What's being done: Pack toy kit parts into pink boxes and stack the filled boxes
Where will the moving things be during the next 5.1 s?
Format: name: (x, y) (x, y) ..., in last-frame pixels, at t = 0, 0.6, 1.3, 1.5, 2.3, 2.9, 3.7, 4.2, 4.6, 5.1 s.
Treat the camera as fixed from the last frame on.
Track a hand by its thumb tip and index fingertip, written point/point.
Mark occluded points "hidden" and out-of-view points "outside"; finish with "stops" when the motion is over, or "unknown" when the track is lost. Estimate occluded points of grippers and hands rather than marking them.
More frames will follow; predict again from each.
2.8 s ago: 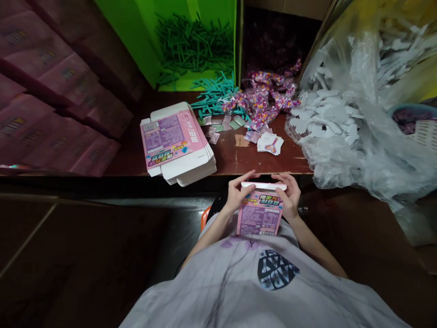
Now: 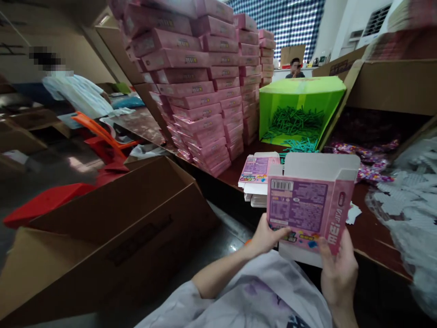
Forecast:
pink toy kit box: (309, 210) (307, 258) (305, 266) (302, 260) (316, 242) (324, 231) stops
white instruction card: (344, 204) (344, 204) (344, 204) (344, 204) (344, 200) (358, 190) (334, 199) stops
white plastic pegboard: hidden hidden hidden hidden hidden hidden hidden (396, 184) (401, 176) (327, 180)
left hand: (296, 230)/(288, 221) (298, 222)/(292, 203) (307, 227)/(306, 223) (305, 225)/(303, 226) unknown
right hand: (318, 233)/(331, 217) (324, 249)/(340, 230) (330, 240)/(332, 235) (327, 241)/(326, 242) (347, 200)/(355, 198) (370, 197)/(373, 197) (363, 195)/(365, 195) (408, 200)/(398, 198) (400, 181)/(407, 172) (330, 178)/(331, 180)

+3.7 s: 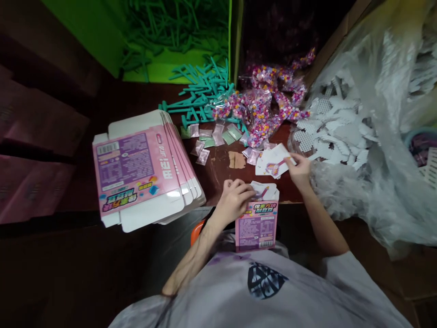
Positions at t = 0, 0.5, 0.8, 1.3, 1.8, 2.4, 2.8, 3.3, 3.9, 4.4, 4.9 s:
pink toy kit box: (257, 223) (257, 223) (257, 223) (257, 223) (257, 223) (257, 223) (257, 223) (257, 223) (263, 226) (264, 228) (266, 231)
white plastic pegboard: hidden (309, 126) (314, 118) (251, 140) (348, 109) (296, 151) (265, 194) hidden hidden hidden hidden
bag of colorful beads: hidden hidden hidden (259, 114) (292, 122) (265, 177) (250, 174) (265, 184) (259, 193) hidden hidden
left hand: (249, 195)/(257, 193) (224, 130)/(223, 119) (216, 126)/(208, 114) (208, 120)/(209, 114) (241, 181)/(246, 183) (246, 191)/(240, 173) (233, 181)/(231, 165) (250, 181)/(252, 176) (260, 181)/(267, 176) (265, 207)/(260, 209) (253, 201)/(260, 200)
right hand: (287, 156)/(288, 151) (315, 141)/(309, 139) (314, 128)/(319, 114) (255, 141)/(256, 141) (316, 117)/(303, 115) (284, 159)/(275, 165) (276, 184)/(270, 184) (281, 189)/(281, 184) (280, 201)/(281, 201) (278, 203)/(277, 205) (281, 204)/(281, 209)

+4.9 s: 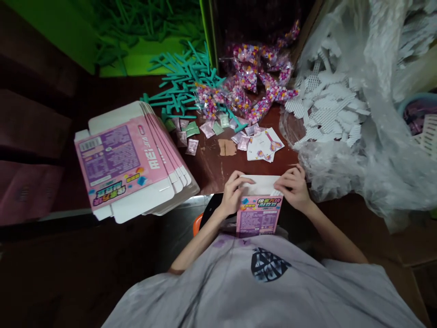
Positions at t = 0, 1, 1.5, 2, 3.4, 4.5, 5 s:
pink toy kit box: (259, 211) (257, 221) (232, 137) (69, 90) (93, 105) stops
pink toy kit box: (120, 162) (120, 162) (120, 162) (137, 162) (226, 148) (237, 183) (242, 190)
left hand: (243, 184)/(252, 184) (248, 207)/(251, 206) (75, 170)/(56, 167) (122, 161)/(122, 150) unknown
right hand: (274, 186)/(274, 190) (270, 210)/(266, 207) (256, 149)/(270, 91) (74, 75)/(55, 66) (242, 161)/(245, 144) (193, 89)/(190, 79) (257, 173)/(265, 162)

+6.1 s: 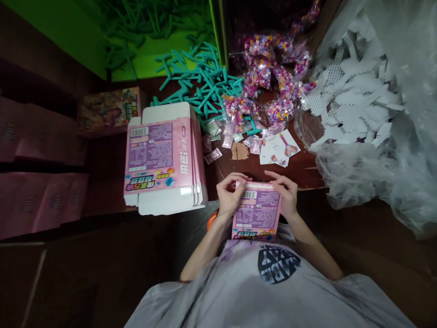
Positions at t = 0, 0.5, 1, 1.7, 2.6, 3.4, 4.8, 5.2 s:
pink toy kit box: (257, 212) (308, 203) (270, 201) (279, 210) (272, 200) (272, 202) (274, 206) (275, 207)
white instruction card: (282, 147) (283, 144) (293, 142) (269, 174) hidden hidden hidden hidden
bag of colorful beads: (236, 109) (236, 109) (236, 109) (236, 109) (236, 109) (217, 90) (287, 182) (287, 182)
white plastic pegboard: hidden hidden hidden hidden hidden hidden (306, 165) (267, 166)
left hand: (249, 179)/(246, 182) (293, 196)/(291, 176) (307, 233)/(303, 231) (255, 146)/(251, 147) (232, 113)/(215, 103) (220, 106)/(202, 97) (261, 178)/(257, 160) (242, 172)/(251, 164)
right hand: (272, 182)/(272, 187) (283, 151)/(291, 139) (296, 141)/(295, 142) (279, 170)/(272, 169) (283, 174)/(283, 165) (322, 96)/(325, 95) (319, 158)/(317, 141) (280, 157)/(262, 151)

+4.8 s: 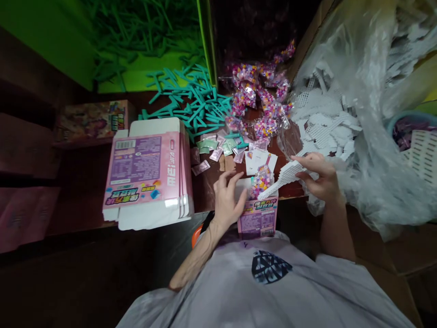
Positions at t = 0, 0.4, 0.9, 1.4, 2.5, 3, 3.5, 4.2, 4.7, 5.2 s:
pink toy kit box: (258, 217) (260, 217) (261, 218) (260, 216) (257, 218) (261, 217) (262, 217) (260, 215) (254, 223) (252, 230)
bag of colorful beads: (262, 181) (262, 181) (262, 181) (270, 193) (248, 201) hidden hidden hidden hidden hidden
white plastic pegboard: (283, 179) (251, 180) (256, 190) (233, 174) (235, 173) (247, 184) (266, 196) (259, 201) hidden hidden
left hand: (247, 190)/(243, 174) (229, 184)/(238, 177) (251, 201)/(238, 178) (224, 180)/(221, 177) (226, 179)/(216, 166) (234, 184)/(241, 178) (261, 198)/(264, 191) (240, 197)/(240, 185) (241, 205)/(245, 204) (247, 228)/(249, 218)
right hand: (295, 173)/(291, 159) (262, 172)/(246, 166) (259, 188)/(251, 181) (269, 187)/(270, 183) (263, 205)/(266, 205) (262, 207)/(264, 203) (282, 191)/(278, 191) (285, 189)/(283, 177) (267, 203)/(265, 202) (267, 219)/(267, 217)

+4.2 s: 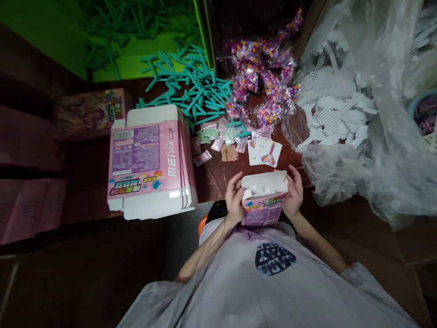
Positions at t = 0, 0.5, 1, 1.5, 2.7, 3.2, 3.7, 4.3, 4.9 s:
pink toy kit box: (264, 204) (257, 212) (256, 219) (4, 93) (75, 97) stops
pink toy kit box: (144, 161) (144, 161) (144, 161) (144, 161) (192, 188) (254, 202) (256, 204) (254, 205) (290, 229)
left hand: (242, 187)/(242, 174) (243, 195)/(248, 194) (250, 217)/(252, 208) unknown
right hand: (290, 178)/(287, 166) (271, 192)/(268, 191) (271, 208)/(270, 207) (278, 175)/(273, 164) (204, 196)/(217, 164) (271, 183)/(270, 178) (270, 175)/(269, 170) (268, 176)/(268, 186) (269, 150)/(272, 141)

